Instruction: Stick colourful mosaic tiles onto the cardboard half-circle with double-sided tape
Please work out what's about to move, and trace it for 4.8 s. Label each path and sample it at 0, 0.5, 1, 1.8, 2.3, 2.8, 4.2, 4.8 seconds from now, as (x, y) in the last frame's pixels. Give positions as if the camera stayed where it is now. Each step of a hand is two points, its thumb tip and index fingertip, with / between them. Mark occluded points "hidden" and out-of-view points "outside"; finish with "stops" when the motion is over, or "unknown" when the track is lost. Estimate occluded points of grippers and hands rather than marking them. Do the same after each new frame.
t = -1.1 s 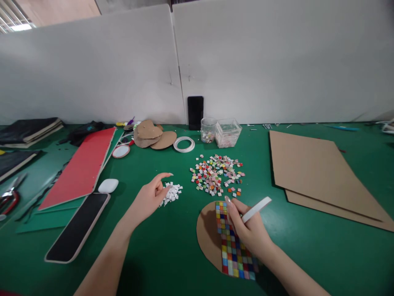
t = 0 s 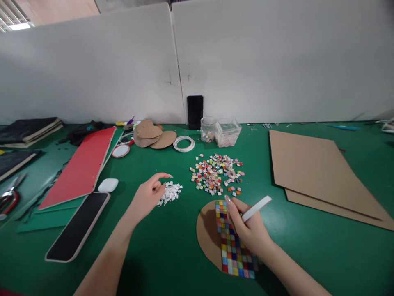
white double-sided tape roll: (254, 211) (254, 212) (254, 211) (244, 219) (242, 217) (227, 223) (222, 205) (214, 211)
left hand: (165, 186)/(171, 179) (168, 186)/(172, 180) (166, 179)/(174, 177) (224, 223)/(227, 210) (221, 222)/(223, 220) (209, 208)/(212, 212) (205, 205)/(213, 192) (198, 187)/(200, 196)
right hand: (226, 203)/(236, 220) (227, 203)/(235, 220) (226, 203)/(236, 220) (217, 211)/(218, 231) (218, 206)/(223, 231) (212, 231)/(220, 247) (218, 214)/(222, 227) (215, 226)/(221, 241)

